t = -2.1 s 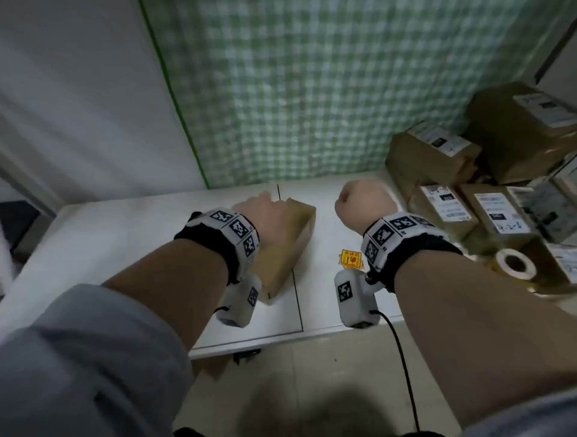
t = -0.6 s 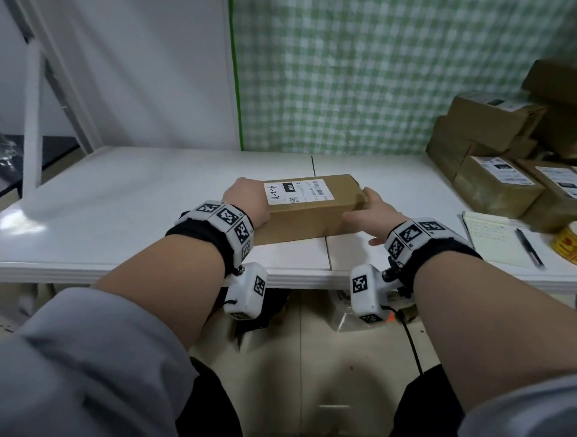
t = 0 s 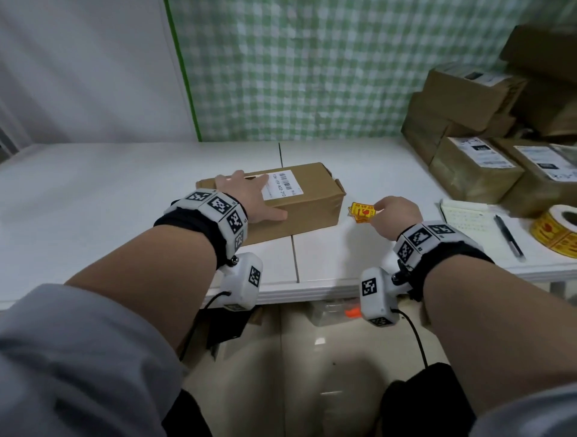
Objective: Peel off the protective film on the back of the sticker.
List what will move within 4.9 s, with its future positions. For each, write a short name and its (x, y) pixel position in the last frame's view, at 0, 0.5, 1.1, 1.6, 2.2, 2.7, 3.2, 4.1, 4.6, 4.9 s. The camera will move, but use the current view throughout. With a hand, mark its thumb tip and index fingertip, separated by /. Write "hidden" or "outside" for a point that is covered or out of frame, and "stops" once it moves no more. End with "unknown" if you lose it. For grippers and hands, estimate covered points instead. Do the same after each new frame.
yellow and red fragile sticker: (362, 212) (360, 211) (362, 215) (356, 210) (313, 203) (313, 207) (313, 206) (324, 221) (327, 218) (328, 224)
left hand: (290, 210)/(264, 172) (318, 207)/(284, 166) (317, 207)/(285, 166) (304, 205)/(282, 182) (310, 200)/(312, 194) (308, 212)/(314, 197) (312, 213)/(317, 199) (317, 210)/(318, 216) (321, 213)/(323, 219) (321, 212)/(323, 218)
right hand: (382, 219)/(377, 214) (363, 209)/(374, 202) (374, 205)/(363, 203) (359, 195)/(357, 192) (323, 205)/(324, 210) (320, 223)/(320, 227) (322, 220)/(322, 225) (322, 218)/(324, 227) (323, 214)/(326, 224) (324, 208)/(327, 220)

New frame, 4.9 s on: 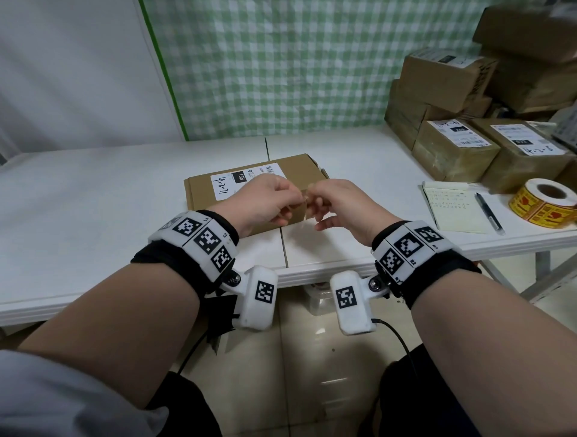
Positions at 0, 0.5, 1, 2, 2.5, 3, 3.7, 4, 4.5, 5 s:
yellow and red fragile sticker: (306, 205) (304, 206) (306, 200) (305, 198) (308, 179) (303, 189) (305, 184) (308, 205) (305, 192) (307, 194)
white sticker backing film: hidden hidden hidden hidden (309, 172) (302, 187) (304, 181) (308, 204) (305, 192) (307, 194)
left hand: (303, 197)/(305, 203) (304, 194)/(307, 198) (303, 191)/(306, 194) (311, 171)/(307, 194) (303, 166)/(303, 182) (302, 170)/(307, 187) (302, 174)/(308, 174) (307, 194)/(303, 199) (306, 168)/(312, 193) (310, 173)/(314, 186)
right hand: (305, 193)/(308, 204) (303, 192)/(308, 202) (302, 178)/(307, 201) (306, 184)/(311, 196) (315, 169)/(323, 182) (302, 175)/(304, 191) (308, 170)/(305, 182) (301, 177)/(309, 195) (302, 174)/(312, 190) (297, 175)/(304, 184)

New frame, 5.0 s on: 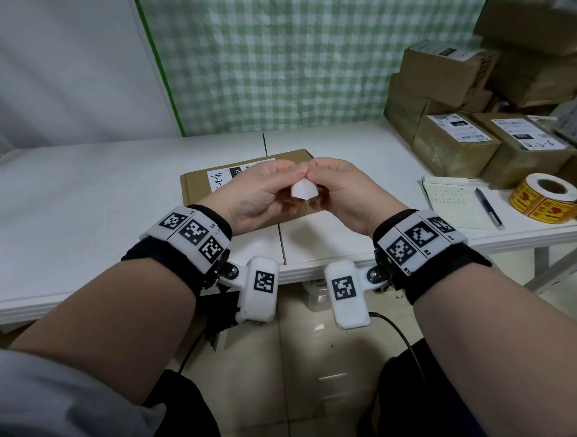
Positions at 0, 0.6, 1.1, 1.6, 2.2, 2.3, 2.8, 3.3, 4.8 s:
yellow and red fragile sticker: (305, 189) (308, 179) (299, 189) (300, 184) (301, 176) (301, 174) (301, 169) (300, 171) (297, 187)
white sticker backing film: (305, 189) (308, 179) (299, 189) (300, 181) (301, 176) (301, 174) (299, 168) (300, 171) (297, 187)
left hand: (308, 168)/(312, 181) (299, 168)/(302, 177) (299, 161)/(310, 178) (294, 160)/(304, 163) (292, 150)/(305, 172) (289, 140)/(312, 171) (308, 168)/(322, 173) (309, 180)/(323, 165) (296, 174)/(315, 177)
right hand: (295, 170)/(301, 180) (314, 157)/(310, 175) (296, 171)/(298, 188) (306, 160)/(300, 173) (297, 169)/(295, 179) (297, 166)/(297, 179) (301, 155)/(304, 171) (308, 154)/(303, 170) (306, 162)/(306, 173)

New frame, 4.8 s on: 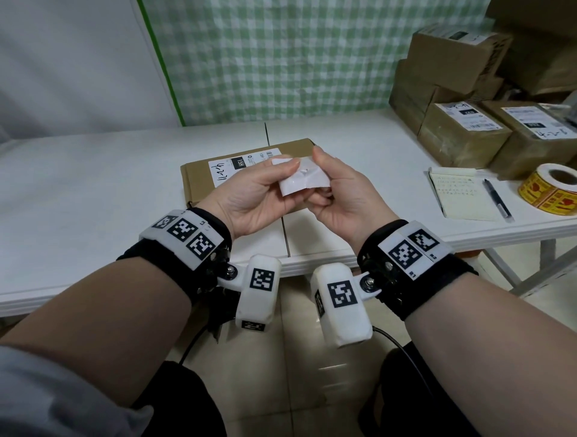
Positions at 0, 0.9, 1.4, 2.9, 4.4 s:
yellow and red fragile sticker: (302, 177) (306, 179) (305, 173) (325, 156) (321, 174)
white sticker backing film: (302, 177) (306, 179) (303, 173) (289, 156) (300, 165)
left hand: (302, 163)/(322, 166) (309, 173)/(304, 169) (308, 162)/(316, 155) (306, 149)/(303, 153) (298, 175)/(311, 163)
right hand: (311, 151)/(312, 163) (309, 165)/(321, 176) (313, 157)/(323, 168) (295, 180)/(311, 168) (321, 178)/(337, 181)

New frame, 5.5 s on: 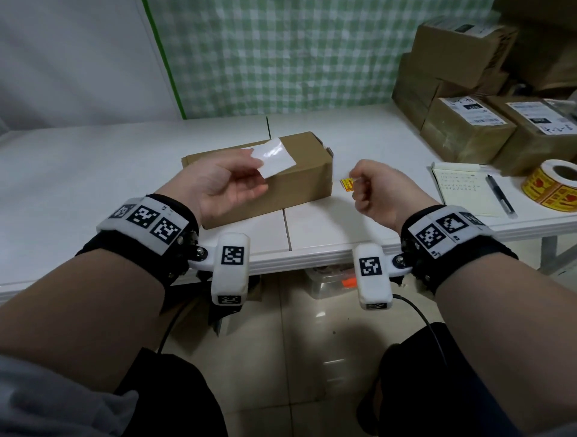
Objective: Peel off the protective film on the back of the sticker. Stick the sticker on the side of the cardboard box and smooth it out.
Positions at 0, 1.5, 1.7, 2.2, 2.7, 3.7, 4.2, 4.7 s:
long cardboard box with shipping label: (266, 181) (266, 181) (266, 181) (266, 181) (266, 181) (254, 193) (251, 190) (248, 185)
yellow and red fragile sticker: hidden (273, 203) (268, 206) (263, 201) (262, 197) (260, 197) (266, 186) (259, 183)
left hand: (261, 164)/(263, 153) (264, 190)/(264, 186) (260, 188)/(255, 193) (256, 185)/(250, 192) (254, 186)/(247, 185) (239, 191)/(231, 175) (234, 191)/(231, 176) (233, 185)/(235, 187)
right hand: (352, 177)/(366, 177) (285, 202)/(285, 192) (279, 202)/(280, 187) (277, 190)/(289, 183) (285, 187)/(292, 186) (262, 138)/(268, 138) (293, 126)/(297, 135) (249, 123)/(262, 129)

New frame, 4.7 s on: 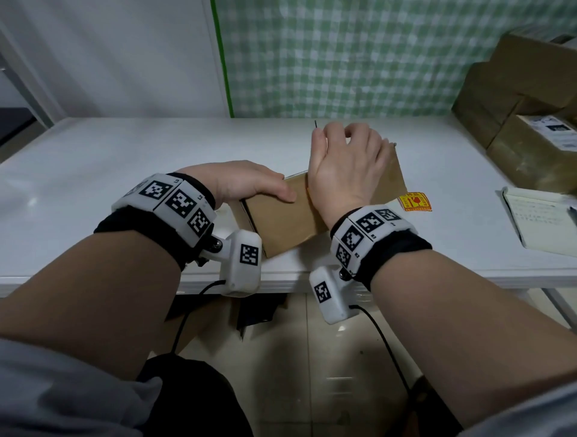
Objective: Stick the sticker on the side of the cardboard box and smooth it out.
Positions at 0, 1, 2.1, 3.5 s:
long cardboard box with shipping label: (314, 200) (311, 192) (307, 195) (321, 119)
yellow and red fragile sticker: (321, 196) (306, 188) (322, 188) (316, 97)
left hand: (297, 198)/(294, 199) (291, 191)/(281, 197) (293, 186)/(281, 187) (274, 111)/(288, 91)
right hand: (322, 132)/(328, 139) (312, 140)/(319, 129) (343, 196)/(321, 142) (358, 130)/(349, 132)

